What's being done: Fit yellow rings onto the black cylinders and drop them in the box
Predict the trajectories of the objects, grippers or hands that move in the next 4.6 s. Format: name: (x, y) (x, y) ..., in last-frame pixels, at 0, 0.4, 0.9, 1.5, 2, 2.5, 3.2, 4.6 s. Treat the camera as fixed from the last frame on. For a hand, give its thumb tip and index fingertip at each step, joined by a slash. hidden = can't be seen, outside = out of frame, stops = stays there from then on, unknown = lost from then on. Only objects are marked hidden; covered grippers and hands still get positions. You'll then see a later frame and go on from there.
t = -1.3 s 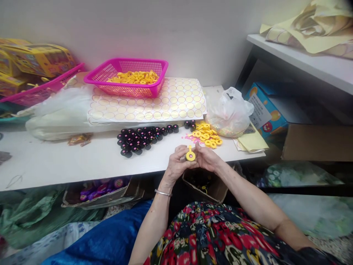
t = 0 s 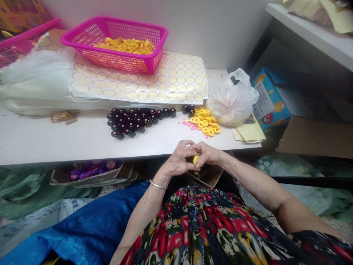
black cylinder with yellow ring: (196, 160) (198, 170) hidden hidden hidden hidden hidden hidden
black cylinder: (173, 113) (173, 113) (175, 111) (178, 127) (178, 126) (178, 126) hidden (181, 131)
yellow ring: hidden hidden hidden (210, 131) (199, 127) (185, 130) (179, 127) (180, 128)
left hand: (200, 170)/(202, 159) (178, 130)/(177, 125) (178, 113)/(173, 115) (184, 131)/(180, 125) (190, 127)/(190, 129) (183, 127)/(182, 132) (178, 124)/(180, 128) (187, 135)/(184, 128)
right hand: (196, 168)/(186, 158) (200, 179)/(194, 171) unknown

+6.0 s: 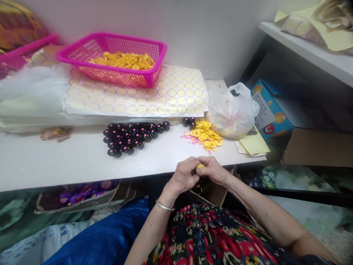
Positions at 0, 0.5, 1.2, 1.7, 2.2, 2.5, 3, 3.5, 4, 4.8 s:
black cylinder: (192, 126) (192, 122) (183, 139) (184, 142) (183, 141) (181, 142) (183, 147) stops
yellow ring: hidden hidden hidden (213, 139) (195, 143) (186, 142) stops
left hand: (197, 175)/(205, 170) (192, 128)/(190, 128) (184, 140)/(182, 140) (185, 142)/(182, 139) (198, 144)/(197, 144) (181, 139)/(181, 140) (182, 140)/(183, 142) (182, 139)/(184, 141) (182, 139)/(183, 139) (185, 138)/(182, 145)
right hand: (199, 175)/(191, 167) (185, 180)/(187, 180) (208, 166)/(210, 169) (212, 143)/(210, 143) (197, 147)/(196, 137) (185, 146)/(183, 141) (181, 147)/(179, 143) (184, 138)/(183, 143) (182, 138)/(183, 142) (180, 146)/(181, 146)

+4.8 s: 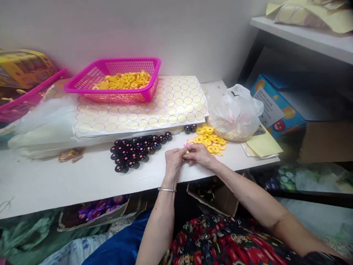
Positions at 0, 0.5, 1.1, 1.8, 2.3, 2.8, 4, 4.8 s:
black cylinder: (186, 155) (186, 159) (187, 159) (180, 162) stops
yellow ring: (186, 152) (185, 154) (187, 154) (196, 159) hidden hidden hidden (196, 159)
left hand: (187, 147)/(186, 155) (184, 146)/(185, 154) (188, 158)/(185, 156) (182, 165)/(180, 156) (175, 148)/(178, 149) (173, 152)/(176, 155) (171, 165)/(170, 163) (179, 160)/(179, 158)
right hand: (183, 157)/(184, 156) (186, 151)/(188, 155) (189, 152)/(191, 153) (200, 154)/(200, 156) (187, 146)/(188, 149) (181, 151)/(182, 153) (185, 153)/(184, 156) (181, 136)/(179, 136)

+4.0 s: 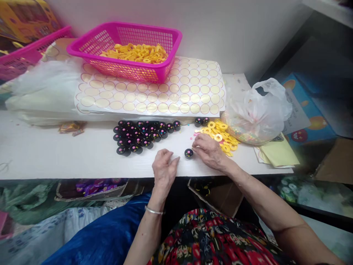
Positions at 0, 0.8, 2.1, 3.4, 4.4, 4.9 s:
left hand: (177, 156)/(176, 154) (187, 152)/(187, 151) (186, 153)/(188, 154) (167, 144)/(169, 148) (178, 149)/(180, 151) (178, 152)/(176, 148)
right hand: (195, 146)/(193, 149) (190, 127)/(187, 127) (192, 147)/(189, 149) (189, 148)/(190, 152) (189, 152)/(186, 155) (190, 152)/(187, 152)

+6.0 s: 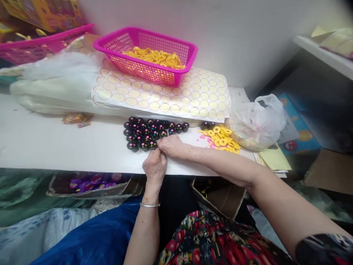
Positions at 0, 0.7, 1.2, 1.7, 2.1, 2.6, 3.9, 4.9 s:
yellow ring: hidden hidden hidden hidden hidden (211, 156) (199, 154) (199, 155)
left hand: (161, 151)/(163, 152) (162, 152)/(163, 153) (162, 151)/(163, 153) (183, 159)/(179, 148) (197, 157)/(195, 151) (197, 158)/(196, 152) (200, 151)/(199, 151) (199, 148)/(198, 152)
right hand: (163, 145)/(162, 146) (171, 142)/(171, 144) (169, 143)/(167, 143) (199, 149)/(199, 152) (207, 149)/(203, 150) (212, 159)/(214, 156) (205, 150)/(204, 148) (200, 146)/(200, 151)

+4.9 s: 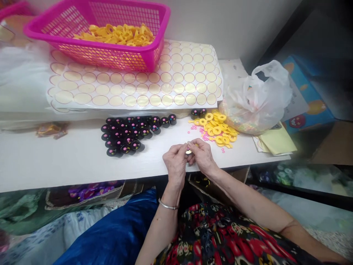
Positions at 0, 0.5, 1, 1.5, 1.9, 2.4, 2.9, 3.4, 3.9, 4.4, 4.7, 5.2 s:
black cylinder: (189, 155) (189, 155) (215, 177) (232, 191) (241, 199) (233, 194) (237, 201) (228, 197) hidden hidden hidden hidden
yellow ring: (189, 152) (188, 150) (211, 169) (230, 183) (241, 193) (234, 187) (240, 196) (229, 195) hidden hidden hidden hidden
black cylinder: (172, 119) (172, 119) (172, 119) (172, 119) (172, 119) (172, 119) (172, 119) (172, 119) (172, 119) (172, 115) (179, 120) (195, 144)
left hand: (187, 144)/(187, 147) (196, 156)/(192, 148) (217, 176)/(217, 164) (235, 189)/(234, 180) (248, 203)/(245, 187) (233, 191)/(237, 182) (238, 198)/(241, 192) (227, 208)/(228, 187) (173, 126)/(171, 123) (176, 118)/(171, 118) (181, 123)/(177, 121) (197, 149)/(193, 137)
right hand: (188, 141)/(189, 147) (187, 143)/(189, 149) (223, 169)/(206, 161) (229, 193)/(215, 171) (247, 210)/(225, 183) (245, 199)/(223, 177) (246, 202)/(222, 180) (229, 198)/(216, 186) unknown

